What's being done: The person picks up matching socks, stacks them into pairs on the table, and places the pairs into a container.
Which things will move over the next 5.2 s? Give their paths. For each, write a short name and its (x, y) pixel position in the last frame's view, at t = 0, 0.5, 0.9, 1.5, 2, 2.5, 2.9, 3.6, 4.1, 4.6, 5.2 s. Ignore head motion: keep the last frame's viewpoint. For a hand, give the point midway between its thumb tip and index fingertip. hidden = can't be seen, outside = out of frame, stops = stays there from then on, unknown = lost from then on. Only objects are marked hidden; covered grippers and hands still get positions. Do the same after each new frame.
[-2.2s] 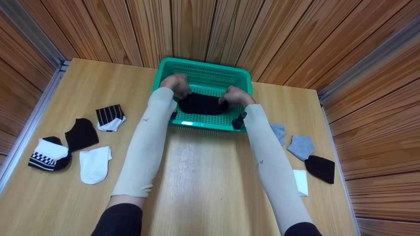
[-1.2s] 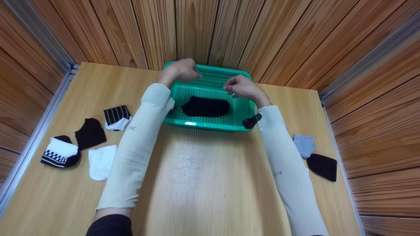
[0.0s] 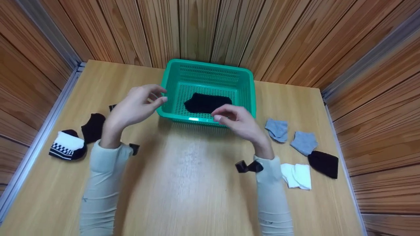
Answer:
white ankle sock: hidden (108, 156) (108, 156) (108, 156) (108, 156) (114, 161) (140, 158) (191, 162) (200, 165) (202, 162) (201, 161)
left hand: (170, 97) (131, 117) (112, 132) (103, 141) (104, 147) (117, 148) (135, 146) (183, 152) (190, 160) (208, 174) (208, 171)
right hand: (218, 117) (174, 136) (142, 144) (122, 147) (124, 148) (128, 151) (150, 148) (201, 152) (209, 153) (213, 155) (212, 156)

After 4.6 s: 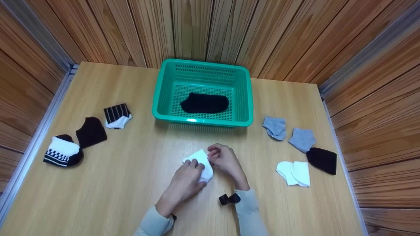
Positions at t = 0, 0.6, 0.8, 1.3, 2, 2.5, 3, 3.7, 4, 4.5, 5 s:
left hand: (207, 174) (207, 171) (203, 166) (185, 158) (188, 161) (190, 164) (185, 165) (193, 165) (195, 165) (234, 165) (262, 164)
right hand: (212, 155) (211, 157) (213, 158) (222, 156) (215, 167) (224, 165) (224, 165) (224, 166) (225, 167) (252, 164) (293, 165)

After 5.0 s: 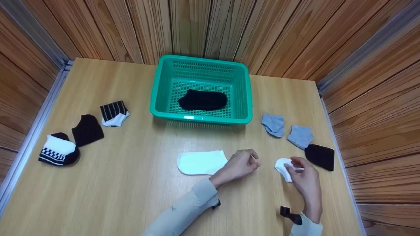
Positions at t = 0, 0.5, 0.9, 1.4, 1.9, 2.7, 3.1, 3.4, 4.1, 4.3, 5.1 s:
white ankle sock: (286, 168) (291, 170) (291, 170) (285, 167) (262, 161) (212, 165) (205, 165) (204, 165) (200, 165) (204, 166) (209, 166)
left hand: (261, 162) (278, 161) (284, 169) (275, 159) (251, 149) (202, 156) (194, 156) (194, 156) (194, 159) (193, 159) (188, 158)
right hand: (291, 162) (307, 167) (305, 169) (299, 164) (277, 156) (229, 161) (222, 161) (220, 159) (211, 157) (218, 161) (235, 167)

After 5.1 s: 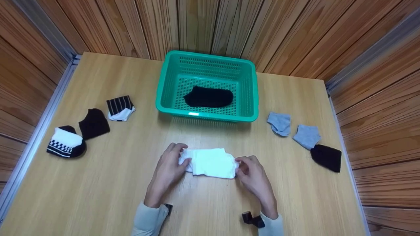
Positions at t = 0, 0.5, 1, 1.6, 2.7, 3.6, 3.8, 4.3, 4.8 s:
left hand: (192, 154) (201, 169) (199, 160) (189, 153) (197, 155) (212, 155) (206, 149) (202, 150) (189, 156)
right hand: (239, 165) (235, 172) (237, 165) (233, 157) (220, 161) (221, 158) (224, 158) (230, 155) (225, 158)

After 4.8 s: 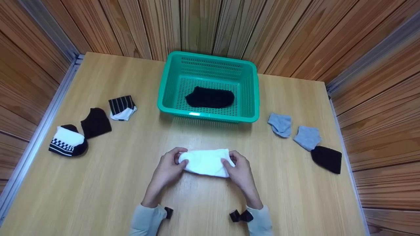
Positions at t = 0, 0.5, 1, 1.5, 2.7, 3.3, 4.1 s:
white ankle sock: (205, 169) (205, 169) (205, 169) (207, 171) (211, 159) (221, 132) (221, 103)
white ankle sock: (206, 162) (207, 162) (209, 160) (210, 160) (213, 149) (222, 123) (222, 97)
left hand: (190, 156) (187, 157) (190, 156) (192, 157) (196, 143) (205, 112) (204, 91)
right hand: (226, 158) (229, 161) (234, 158) (235, 161) (240, 147) (246, 119) (239, 90)

